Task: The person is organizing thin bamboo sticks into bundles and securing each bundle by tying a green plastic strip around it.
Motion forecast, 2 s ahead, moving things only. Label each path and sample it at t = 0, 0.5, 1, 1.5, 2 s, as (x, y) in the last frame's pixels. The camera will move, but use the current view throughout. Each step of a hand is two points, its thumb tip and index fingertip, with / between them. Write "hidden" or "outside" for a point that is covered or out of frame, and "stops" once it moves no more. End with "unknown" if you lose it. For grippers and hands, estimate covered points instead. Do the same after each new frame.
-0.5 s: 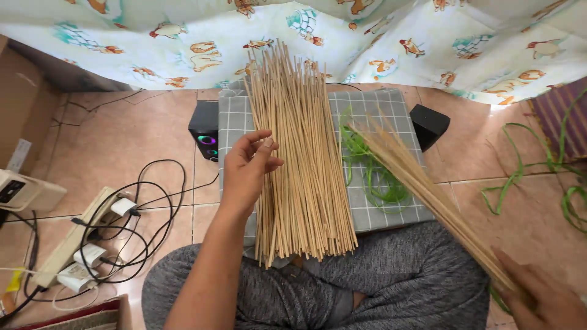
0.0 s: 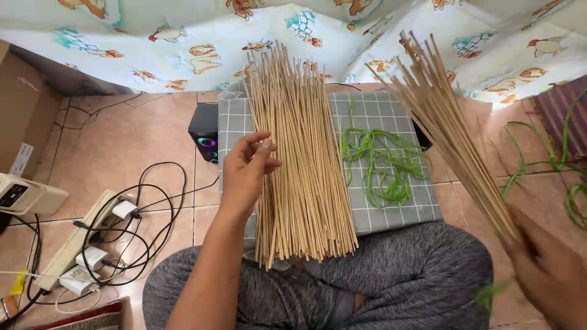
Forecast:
small tied bundle of bamboo sticks: (470, 159) (416, 139) (386, 136) (416, 126) (409, 133)
right hand: (507, 244)/(511, 209) (427, 177)/(435, 152) (393, 180)/(400, 155) (419, 173)/(427, 147) (411, 177)/(422, 153)

